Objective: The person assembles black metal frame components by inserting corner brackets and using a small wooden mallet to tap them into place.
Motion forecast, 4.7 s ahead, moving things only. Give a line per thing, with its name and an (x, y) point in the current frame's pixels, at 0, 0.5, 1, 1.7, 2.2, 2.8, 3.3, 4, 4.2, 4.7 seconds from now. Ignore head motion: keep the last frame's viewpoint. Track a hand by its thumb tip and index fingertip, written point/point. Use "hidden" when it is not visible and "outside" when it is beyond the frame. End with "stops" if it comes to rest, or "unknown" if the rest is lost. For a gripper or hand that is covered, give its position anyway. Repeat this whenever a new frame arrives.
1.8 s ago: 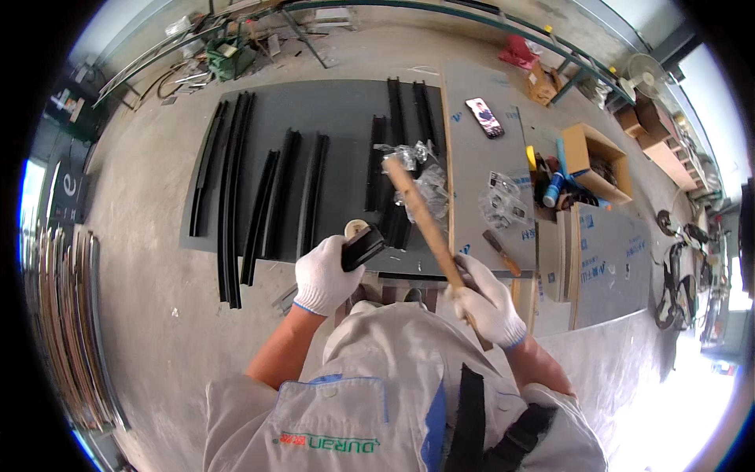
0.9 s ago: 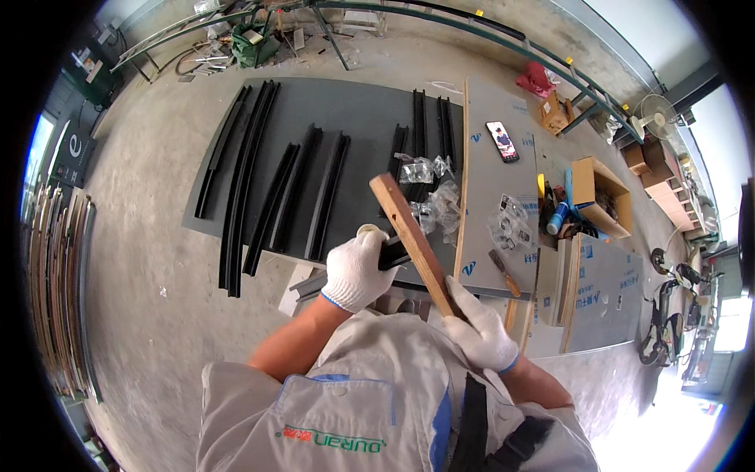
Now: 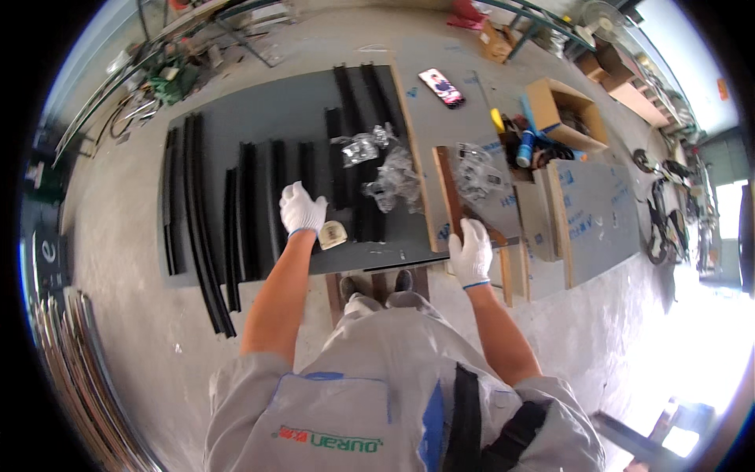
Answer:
short black metal profile: (306, 177) (305, 194) stops
short black metal profile: (336, 158) (336, 158) (336, 158) (336, 158) (336, 158) (336, 158) (333, 155) (293, 321) (392, 302) (385, 327)
flat file with wooden handle: (495, 236) (495, 236) (495, 236) (495, 236) (495, 236) (495, 236) (492, 230) (487, 222) (431, 278) (427, 297)
small clear plastic bag: hidden (482, 177) (454, 230) (399, 262) (392, 250) (408, 213) (451, 191) (472, 187) (472, 187) hidden
left hand: (320, 200)/(298, 183) (364, 262)/(356, 246) (425, 236)/(423, 218) (398, 267)/(389, 273) (379, 254)/(385, 264) (368, 233)/(366, 240) (341, 181)/(324, 175) (292, 297)/(302, 295) (377, 302)/(374, 292) (401, 324)/(381, 292)
right hand: (456, 236)/(465, 221) (490, 189)/(488, 167) (442, 238)/(443, 233) (399, 255)/(405, 259) (409, 230)/(413, 239) (421, 192)/(421, 204) (462, 196)/(456, 198) (488, 239)/(490, 230) (423, 278)/(426, 266) (428, 280)/(422, 281)

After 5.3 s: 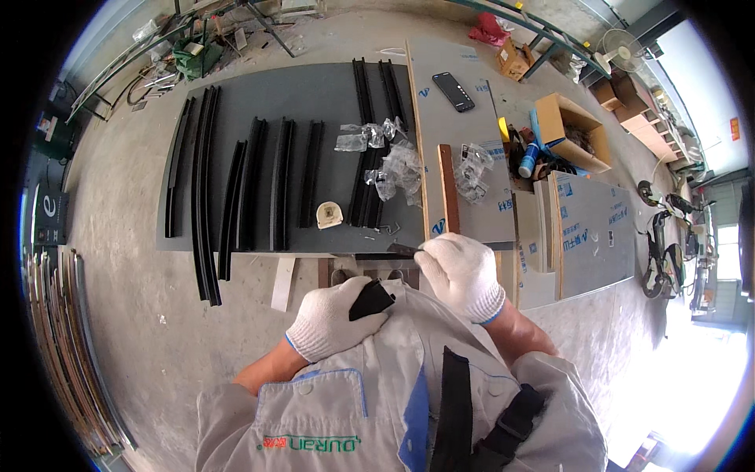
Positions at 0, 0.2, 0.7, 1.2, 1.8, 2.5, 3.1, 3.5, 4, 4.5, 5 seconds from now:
short black metal profile: (370, 301) (372, 302) (374, 312) (373, 292) (377, 303) (379, 315) (375, 306) (372, 304) (368, 308) (325, 312) (322, 311)
flat file with wooden handle: (413, 251) (409, 249) (406, 271) (410, 284) (395, 306) (409, 284) (405, 299) (405, 292) (408, 293) (409, 294) (419, 307)
left hand: (382, 317)/(370, 284) (382, 319)/(372, 284) (383, 330)/(378, 296) (381, 306)/(374, 272) (385, 313)/(377, 284) (384, 333)/(390, 296) (386, 324)/(384, 282) (384, 321)/(381, 279) (383, 320)/(380, 281) (377, 328)/(382, 292) (379, 331)/(386, 297)
right hand: (417, 273)/(419, 266) (409, 271)/(413, 265) (406, 282)/(408, 281) (417, 291)/(424, 282) (413, 296)/(419, 293) (418, 293)/(419, 290) (415, 306)/(427, 299) (416, 295)/(434, 297) (425, 296)/(435, 299) (420, 296)/(439, 296) (426, 326)/(440, 320)

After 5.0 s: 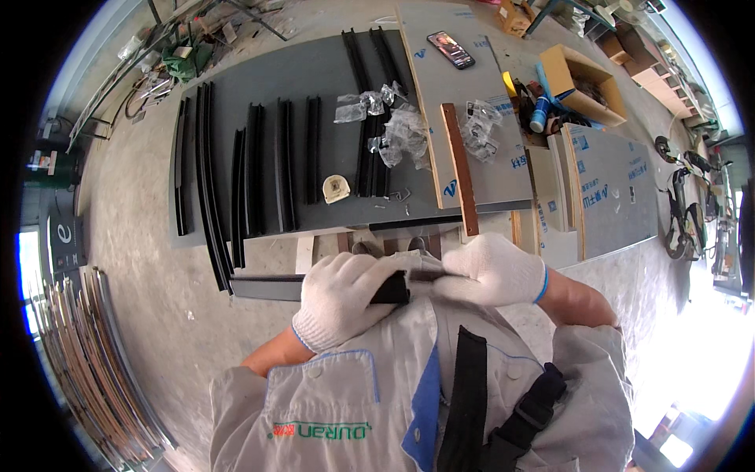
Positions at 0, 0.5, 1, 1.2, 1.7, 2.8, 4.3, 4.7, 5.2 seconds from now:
short black metal profile: (321, 288) (331, 286) (368, 256) (364, 280) (379, 286) (294, 233) (382, 290) (381, 299) (377, 297)
flat file with wooden handle: (429, 275) (426, 243) (426, 228) (421, 237) (396, 262) (440, 257) hidden (402, 277) (412, 275)
left hand: (391, 303)/(393, 266) (392, 297)/(392, 259) (377, 273)/(377, 251) (368, 262)/(371, 255) (404, 318)/(390, 281) (152, 198)/(167, 191) (399, 315)/(391, 280) (397, 330)/(395, 279) (393, 330)/(391, 272)
right hand: (439, 295)/(455, 287) (436, 256)/(453, 259) (431, 253)/(435, 254) (431, 251)/(426, 242) (410, 258)/(418, 258) (419, 268)/(411, 246) (416, 261)/(425, 256) (414, 267)/(415, 270) (428, 285)/(433, 275)

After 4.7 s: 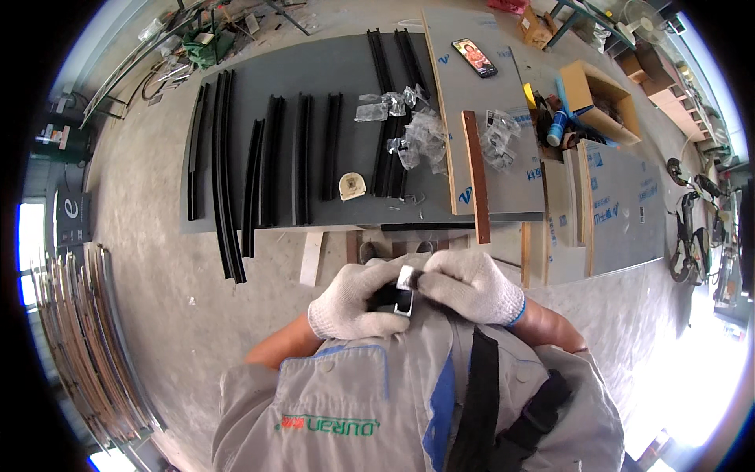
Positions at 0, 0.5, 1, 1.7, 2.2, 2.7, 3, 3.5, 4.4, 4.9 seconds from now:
short black metal profile: (393, 300) (388, 297) (394, 294) (390, 280) (392, 273) (394, 280) (390, 286) (382, 279) (366, 263) (389, 271)
flat file with wooden handle: (415, 280) (426, 277) (430, 275) (435, 250) (435, 246) (435, 242) (435, 240) (427, 274) (442, 228) hidden
left hand: (406, 331)/(408, 281) (402, 331)/(404, 273) (412, 323)/(414, 273) (409, 292)/(392, 264) (412, 295)/(400, 269) (411, 300)/(401, 274) (408, 302)/(396, 267) (398, 288)/(386, 261) (381, 249)/(381, 248) (411, 289)/(391, 270)
right hand: (428, 270)/(428, 273) (440, 289)/(445, 279) (438, 285)/(438, 278) (442, 278)/(457, 273) (428, 290)/(433, 276) (432, 268)/(436, 261) (440, 266)/(441, 267) (445, 273)/(451, 271) (449, 244)/(444, 228) (435, 245)/(441, 236)

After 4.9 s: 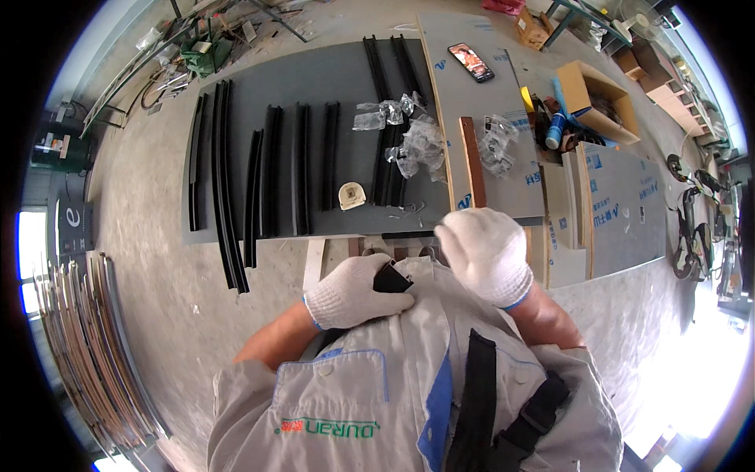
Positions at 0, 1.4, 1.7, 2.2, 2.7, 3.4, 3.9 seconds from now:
short black metal profile: (389, 281) (332, 289) (334, 284) (337, 281) (347, 272) (378, 267) (388, 273)
small metal corner bracket: hidden hidden hidden (410, 196) (438, 170) (395, 253) (423, 255)
left hand: (410, 299)/(391, 280) (346, 289)/(352, 281) (349, 292)/(348, 287) (353, 291)/(351, 282) (364, 282)/(358, 273) (391, 260)/(389, 254) (396, 290)/(388, 244)
right hand: (434, 255)/(440, 246) (417, 212)/(423, 211) (419, 212)/(425, 211) (414, 202)/(420, 200) (437, 177)/(435, 172) (418, 254)/(399, 253) (436, 265)/(429, 254)

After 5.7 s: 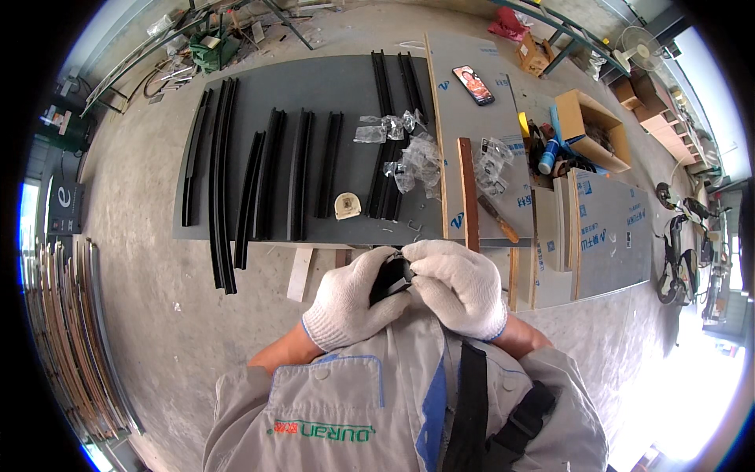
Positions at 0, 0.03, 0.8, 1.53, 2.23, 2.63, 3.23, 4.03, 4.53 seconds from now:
short black metal profile: (390, 278) (391, 279) (393, 265) (401, 257) (415, 247) (406, 243) (407, 241) (410, 256) (419, 252)
small metal corner bracket: (406, 265) (406, 266) (409, 255) (416, 246) (433, 237) (424, 243) (426, 237) (435, 244) (439, 243)
left hand: (405, 300)/(392, 252) (405, 300)/(392, 252) (409, 286)/(397, 240) (413, 277)/(414, 240) (422, 265)/(418, 216) (428, 264)/(416, 212) (425, 261)/(409, 211) (421, 274)/(415, 219) (435, 272)/(427, 223)
right hand: (420, 280)/(418, 269) (419, 282)/(416, 271) (429, 286)/(416, 255) (432, 276)/(421, 247) (437, 265)/(438, 242) (443, 260)/(434, 234) (441, 252)/(434, 231) (444, 267)/(443, 256) (453, 267)/(447, 252)

